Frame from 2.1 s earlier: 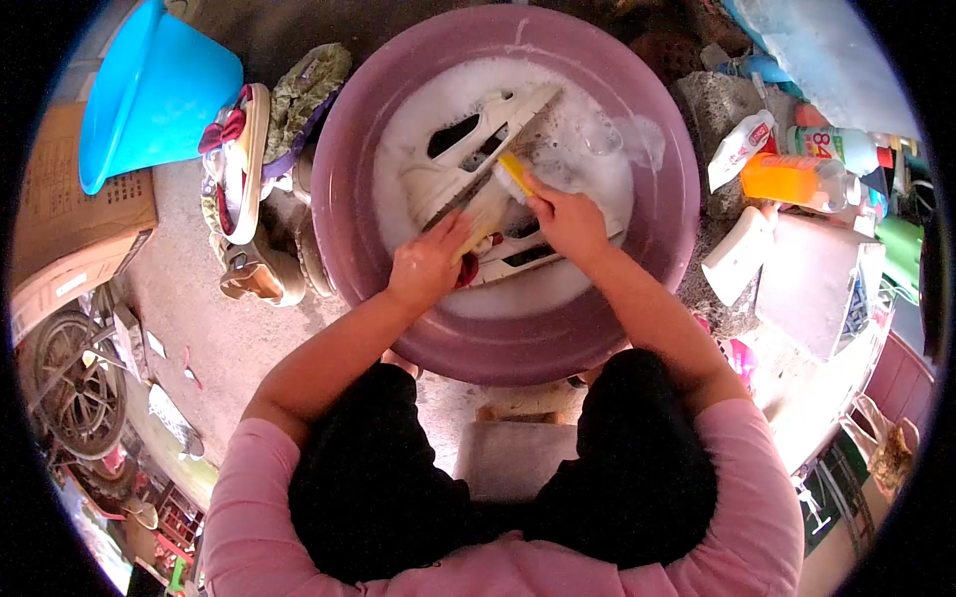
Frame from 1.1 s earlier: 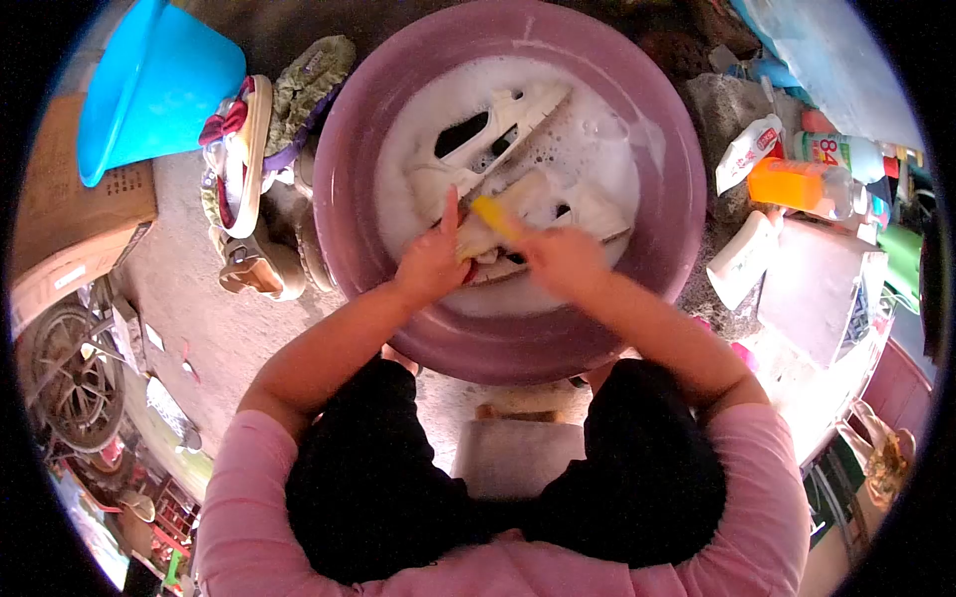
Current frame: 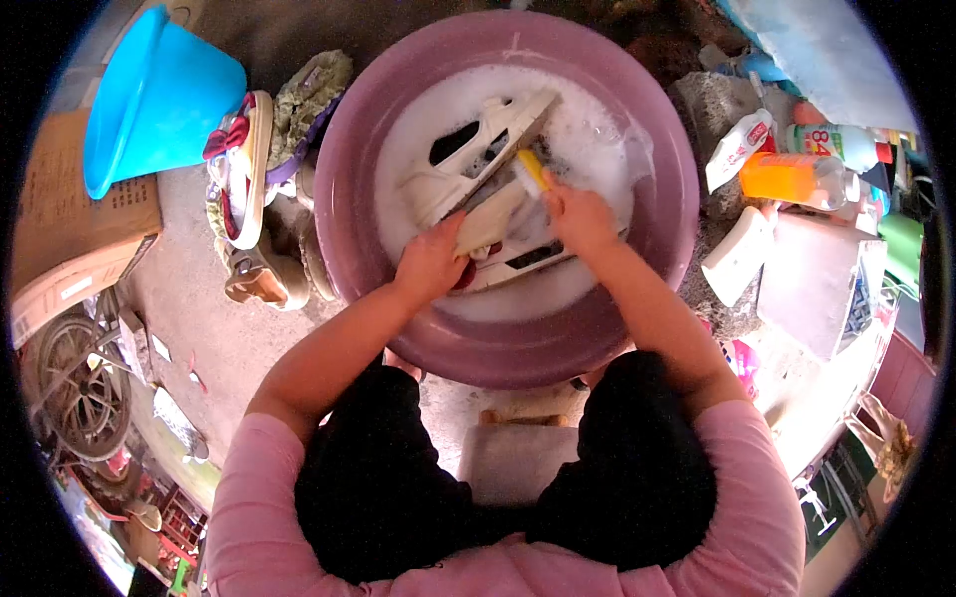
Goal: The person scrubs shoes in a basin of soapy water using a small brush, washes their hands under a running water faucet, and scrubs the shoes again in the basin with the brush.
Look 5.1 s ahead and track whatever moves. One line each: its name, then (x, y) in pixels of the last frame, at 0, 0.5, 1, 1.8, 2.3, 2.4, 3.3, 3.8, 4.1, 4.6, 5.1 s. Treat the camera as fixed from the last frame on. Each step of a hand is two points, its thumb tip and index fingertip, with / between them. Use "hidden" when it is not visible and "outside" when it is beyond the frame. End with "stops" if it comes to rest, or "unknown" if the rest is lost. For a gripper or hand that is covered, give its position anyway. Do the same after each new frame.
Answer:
yellow scrub brush: (533, 173) (548, 168) (536, 180) (515, 200) (476, 234) (477, 229) (480, 224) (582, 160) (586, 164) (532, 172) (432, 193)
yellow shoe with red bow: (490, 221) (494, 217) (488, 224) (478, 234) (496, 250) (493, 248) (491, 243) (505, 219) (502, 233) (472, 233) (409, 234)
left hand: (460, 255)/(459, 211) (463, 251)/(458, 204) (467, 254)/(467, 209) (459, 249)/(463, 206) (463, 259)/(460, 197) (464, 262)/(458, 197) (473, 257)/(465, 197) (483, 257)/(475, 202) (531, 211)/(518, 177) (480, 221)/(476, 184) (421, 231)/(416, 200)
right hand: (551, 196)/(548, 175) (568, 194)/(567, 185) (557, 207)/(549, 183) (545, 208)/(530, 194) (504, 220)/(492, 209) (505, 223)/(492, 212) (507, 216)/(492, 203) (598, 173)/(603, 161) (600, 183)/(607, 176) (547, 211)/(548, 162) (456, 225)/(450, 162)

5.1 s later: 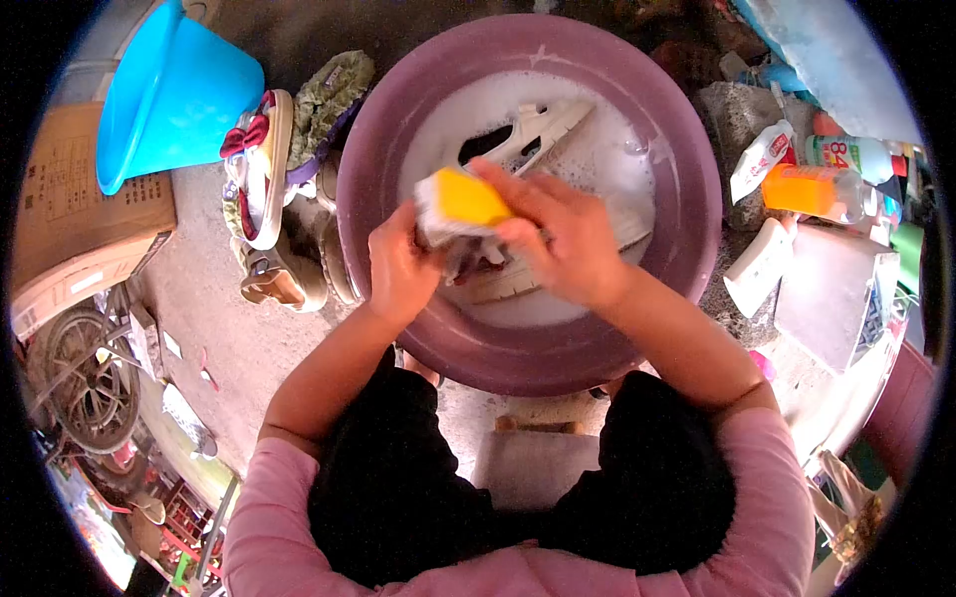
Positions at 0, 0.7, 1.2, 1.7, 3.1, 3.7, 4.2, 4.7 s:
yellow scrub brush: (466, 200) (609, 172) (637, 190) (637, 190) hidden hidden hidden hidden
left hand: (450, 237)/(445, 205) (411, 258)/(364, 207) (414, 275)/(382, 207) outside (681, 12)/(715, 23) outside (419, 222)/(444, 172) (391, 413)/(379, 371)
right hand: (491, 233)/(485, 169) (651, 212)/(656, 187) (796, 214)/(789, 148) unknown

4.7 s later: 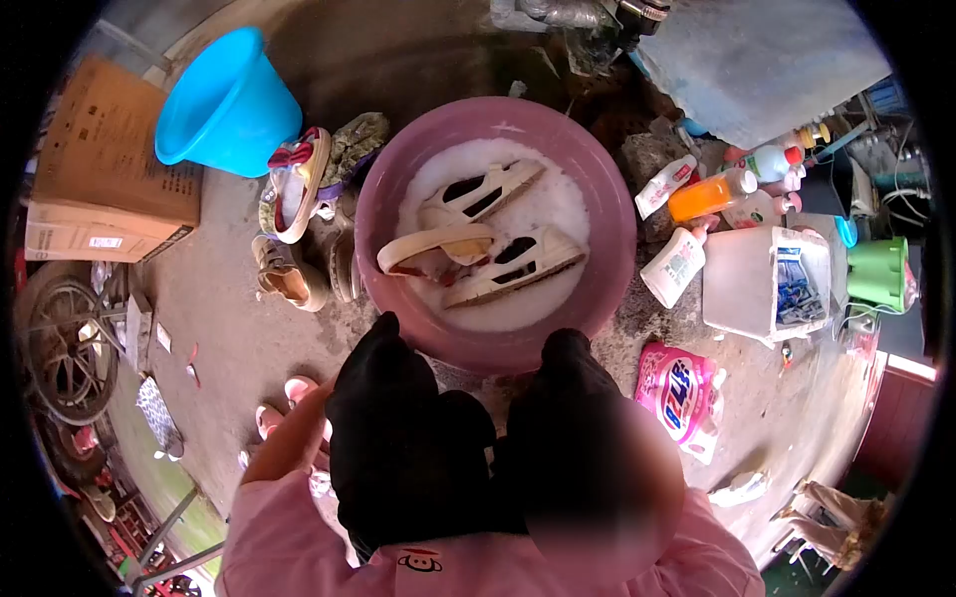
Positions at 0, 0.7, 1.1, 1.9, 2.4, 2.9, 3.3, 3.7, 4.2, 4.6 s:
left hand: (370, 374)/(366, 340) (362, 346)/(369, 328) (375, 351)/(382, 334) (366, 354)/(373, 338) (361, 372)/(368, 356) (352, 384)/(359, 366) (362, 379)/(369, 363) (360, 369)/(368, 355) unknown
right hand: (581, 388)/(576, 382) (603, 374)/(590, 360) (591, 365)/(580, 363) (604, 380)/(594, 366) (610, 385)/(604, 372) (609, 383)/(600, 367) (591, 367)/(580, 359) (589, 364)/(578, 358) (597, 370)/(587, 361) (608, 367)/(590, 356)

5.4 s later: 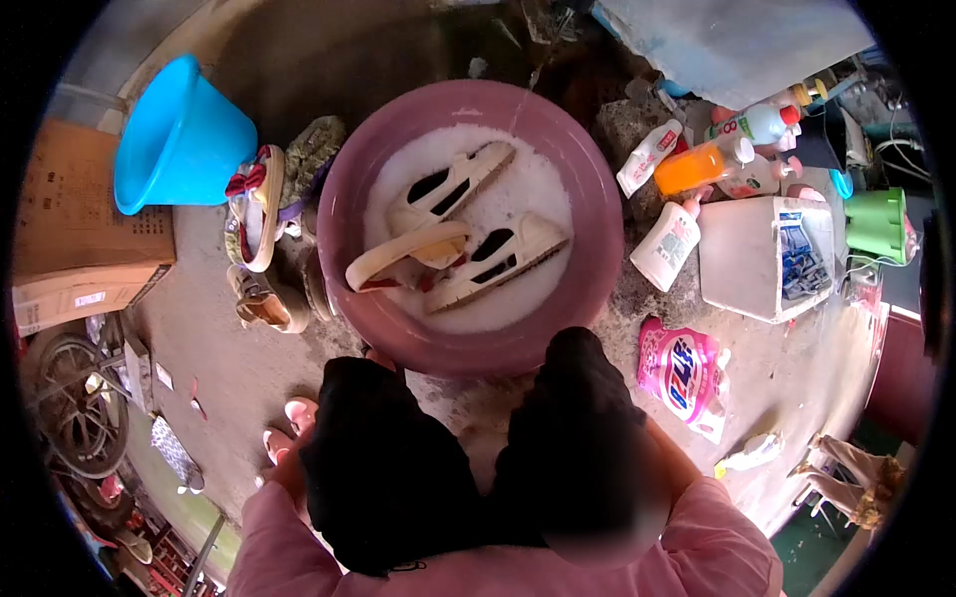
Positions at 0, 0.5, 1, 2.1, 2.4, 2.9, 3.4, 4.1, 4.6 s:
right hand: (582, 381)/(569, 377) (613, 396)/(599, 394) (615, 399)/(611, 382) unknown

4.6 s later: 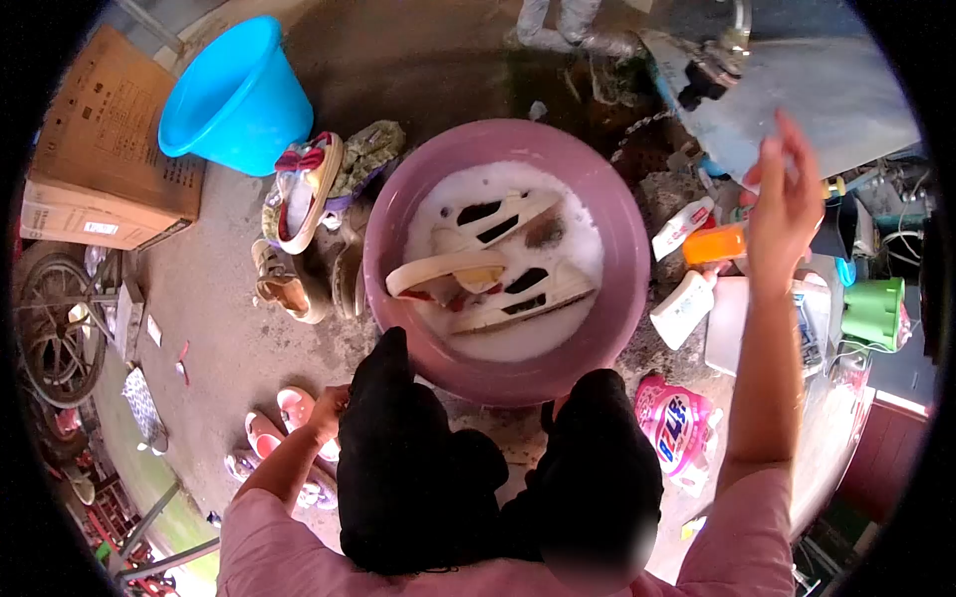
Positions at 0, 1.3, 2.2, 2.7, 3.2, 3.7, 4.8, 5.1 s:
yellow scrub brush: hidden hidden hidden hidden hidden hidden (531, 230) (473, 236)
yellow shoe with red bow: (447, 278) (447, 278) (420, 210) (430, 214) (412, 223) (415, 223) (472, 255) (470, 259)
white sneaker with black panels: (524, 298) (524, 298) (524, 298) (518, 309) (512, 276) stops
left hand: (364, 409)/(371, 398) (364, 323)/(359, 326) (391, 238)/(377, 211) (403, 241)/(390, 219) (390, 250)/(380, 236) (396, 250)/(384, 234) (454, 285)/(439, 262) (454, 291)/(439, 264)
right hand: (765, 143)/(769, 120) (531, 273)/(531, 265) (487, 287)/(486, 274) (477, 295)/(486, 289) (545, 246)/(554, 238) (564, 263)/(564, 251) (541, 241)/(544, 226) (496, 249)/(485, 220)

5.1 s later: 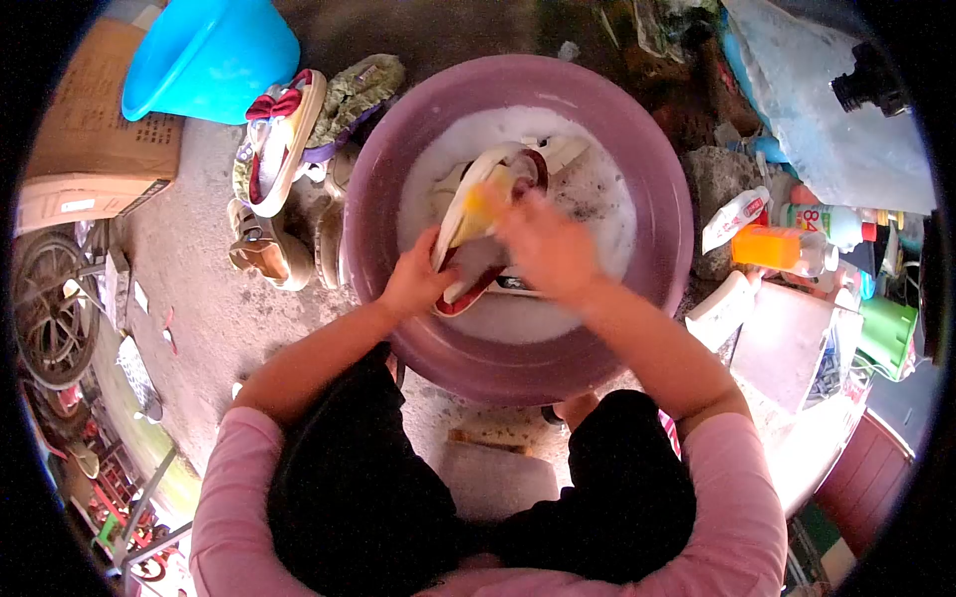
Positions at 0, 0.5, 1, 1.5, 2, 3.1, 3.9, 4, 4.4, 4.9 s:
yellow scrub brush: (484, 204) (441, 226) (477, 184) (509, 161) (446, 240) (501, 219) (486, 233) (447, 307) (593, 204) (498, 233)
yellow shoe with red bow: (478, 227) (489, 205) (471, 217) (467, 225) (473, 214) (475, 218) (478, 220) (485, 226) (476, 224) (474, 207)
left hand: (457, 268)/(440, 232) (436, 270)/(435, 228) (433, 271)/(433, 231) (447, 254)/(443, 228) (445, 258)/(443, 230) (439, 234)/(441, 225) (438, 231)/(449, 231) (439, 237)/(445, 231) (426, 230)/(415, 211) (474, 190)/(496, 201)
right hand: (514, 225)/(502, 185) (485, 236)/(456, 196) (508, 213)/(486, 172) (512, 194)/(494, 160) (473, 257)/(452, 223) (515, 248)/(493, 218) (499, 274)/(481, 244) (482, 307)/(462, 278) (586, 220)/(601, 194) (487, 261)/(509, 217)

